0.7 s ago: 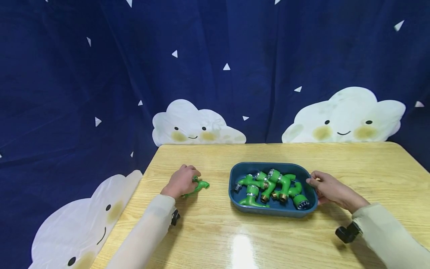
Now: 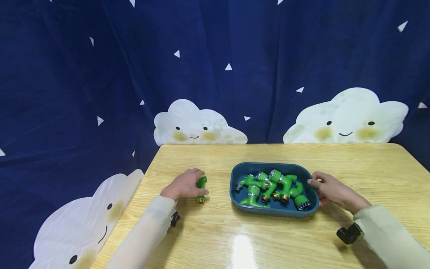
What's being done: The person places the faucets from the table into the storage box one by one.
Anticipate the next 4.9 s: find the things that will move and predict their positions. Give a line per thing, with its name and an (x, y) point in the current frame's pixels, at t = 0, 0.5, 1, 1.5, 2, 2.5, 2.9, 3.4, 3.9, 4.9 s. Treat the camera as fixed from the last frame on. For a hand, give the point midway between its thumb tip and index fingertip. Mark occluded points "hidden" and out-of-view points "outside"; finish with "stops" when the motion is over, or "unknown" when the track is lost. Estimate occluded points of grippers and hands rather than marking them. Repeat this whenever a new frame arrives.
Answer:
green plastic faucet: (201, 188) (201, 190) (201, 188) (202, 187) (205, 183) (217, 175) (231, 176) (247, 182) (251, 186) (252, 187)
left hand: (207, 183) (207, 190) (207, 188) (209, 187) (212, 181) (223, 174) (236, 175) (253, 180) (259, 184) (258, 183)

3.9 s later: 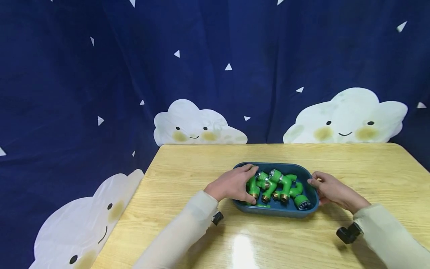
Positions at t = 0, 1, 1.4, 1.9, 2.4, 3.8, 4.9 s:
blue storage box with green faucets: (275, 190) (274, 189) (276, 190) (275, 190) (275, 189) (271, 173) (273, 158)
left hand: (259, 183) (259, 183) (249, 179) (238, 194) (229, 195) stops
right hand: (311, 184) (310, 183) (309, 183) (311, 188) (310, 188) (303, 170) (303, 154)

